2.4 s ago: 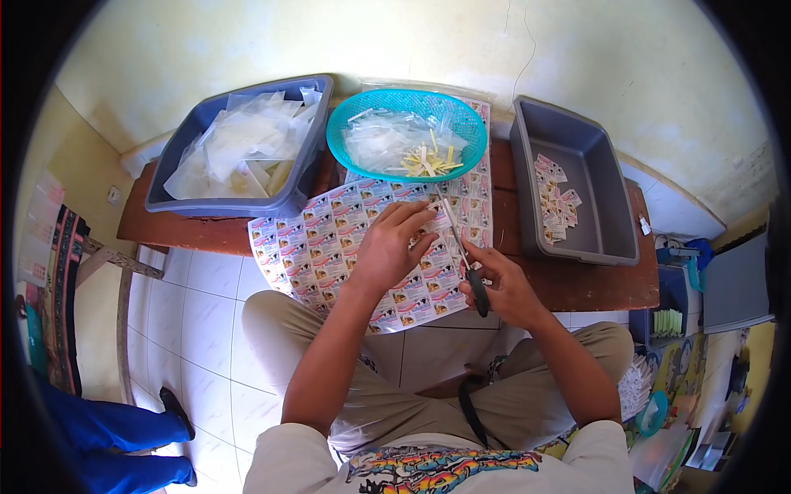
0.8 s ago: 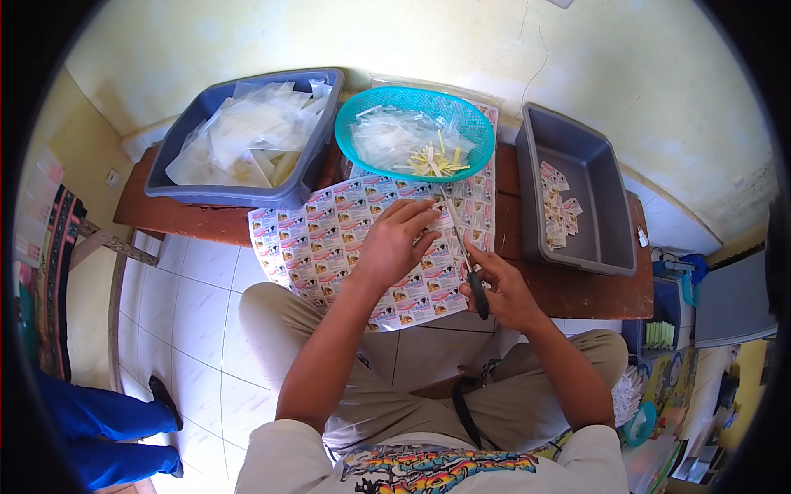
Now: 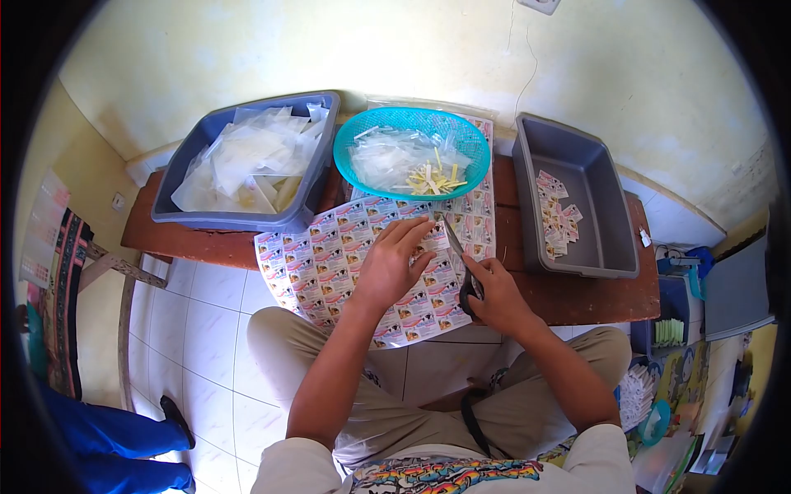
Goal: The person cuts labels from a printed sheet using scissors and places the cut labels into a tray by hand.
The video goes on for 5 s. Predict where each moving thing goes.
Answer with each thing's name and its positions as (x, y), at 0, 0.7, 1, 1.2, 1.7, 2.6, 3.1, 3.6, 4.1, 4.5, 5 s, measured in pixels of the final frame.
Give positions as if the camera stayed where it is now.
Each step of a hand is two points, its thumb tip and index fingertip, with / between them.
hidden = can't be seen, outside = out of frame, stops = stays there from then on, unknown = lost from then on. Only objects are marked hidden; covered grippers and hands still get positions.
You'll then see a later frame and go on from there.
small stack of pink printed labels: (435, 237) (440, 235) (440, 237) (444, 237) (460, 211) (462, 201) (456, 202) (457, 215) (449, 235) (440, 246) (440, 246)
left hand: (432, 255)/(433, 223) (437, 253)/(437, 213) (436, 254)/(436, 215) (437, 254)/(438, 213) (453, 242)/(472, 197) (450, 240)/(463, 202) (450, 227)/(452, 188) (445, 236)/(456, 200) (443, 252)/(444, 231) (433, 262)/(434, 241) (433, 260)/(434, 241)
right hand: (466, 298)/(466, 256) (466, 292)/(459, 255) (466, 289)/(459, 253) (466, 254)/(462, 224) (472, 217)/(466, 197) (471, 203)/(467, 186) (467, 201)/(464, 195) (468, 214)/(466, 203) (460, 237)/(457, 224) (460, 254)/(461, 234) (463, 291)/(466, 256)

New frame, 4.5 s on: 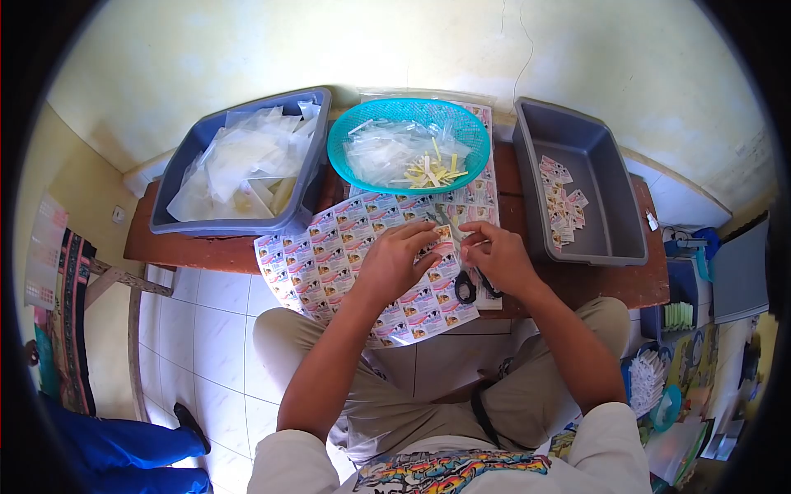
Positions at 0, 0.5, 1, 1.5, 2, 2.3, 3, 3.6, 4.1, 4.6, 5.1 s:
black-handled scissors: (463, 261) (464, 259) (464, 255) (471, 257) (475, 233) (470, 229) (463, 221) stops
small stack of pink printed labels: (442, 241) (443, 241) (443, 237) (434, 220) (427, 191) (428, 177) stops
left hand: (436, 258)/(435, 236) (436, 256)/(436, 236) (437, 252)/(435, 234) (431, 236)/(425, 216) (422, 210)/(418, 188) (424, 198)/(421, 174) (429, 195)/(427, 169) stops
right hand: (464, 248)/(464, 227) (469, 286)/(470, 249) (472, 280)/(470, 247) (476, 292)/(477, 249) (473, 284)/(481, 231) (460, 262)/(463, 207) (453, 245)/(456, 198) stops

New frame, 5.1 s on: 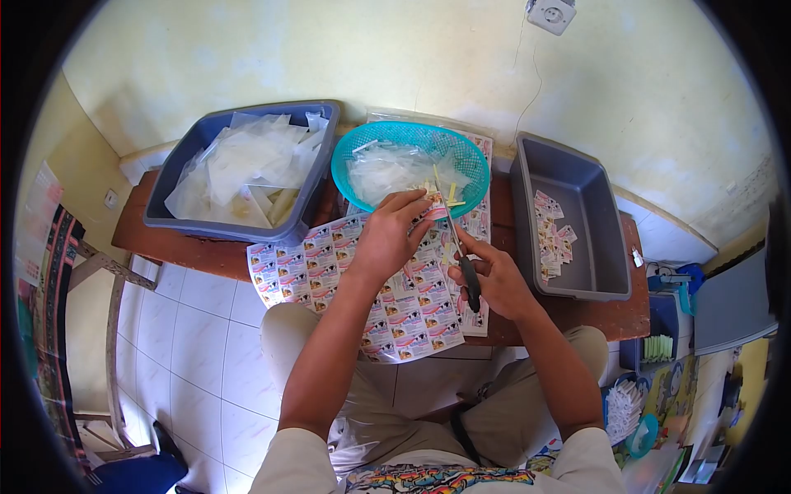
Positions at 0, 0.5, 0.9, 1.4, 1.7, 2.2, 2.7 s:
black-handled scissors: (460, 249) (459, 249) (463, 248) (449, 264) (448, 277) (444, 287) (445, 286)
small stack of pink printed labels: (434, 206) (433, 206) (431, 209) (405, 221) (404, 241) (409, 244) (413, 247)
left hand: (429, 224)/(428, 201) (428, 224)/(428, 200) (427, 226)/(426, 202) (402, 238)/(397, 218) (401, 255)/(397, 234) unknown
right hand: (448, 274)/(453, 230) (447, 275)/(453, 230) (449, 270)/(458, 224) (444, 311)/(449, 258) (461, 318)/(446, 272) (458, 324)/(445, 287) (460, 313)/(442, 288)

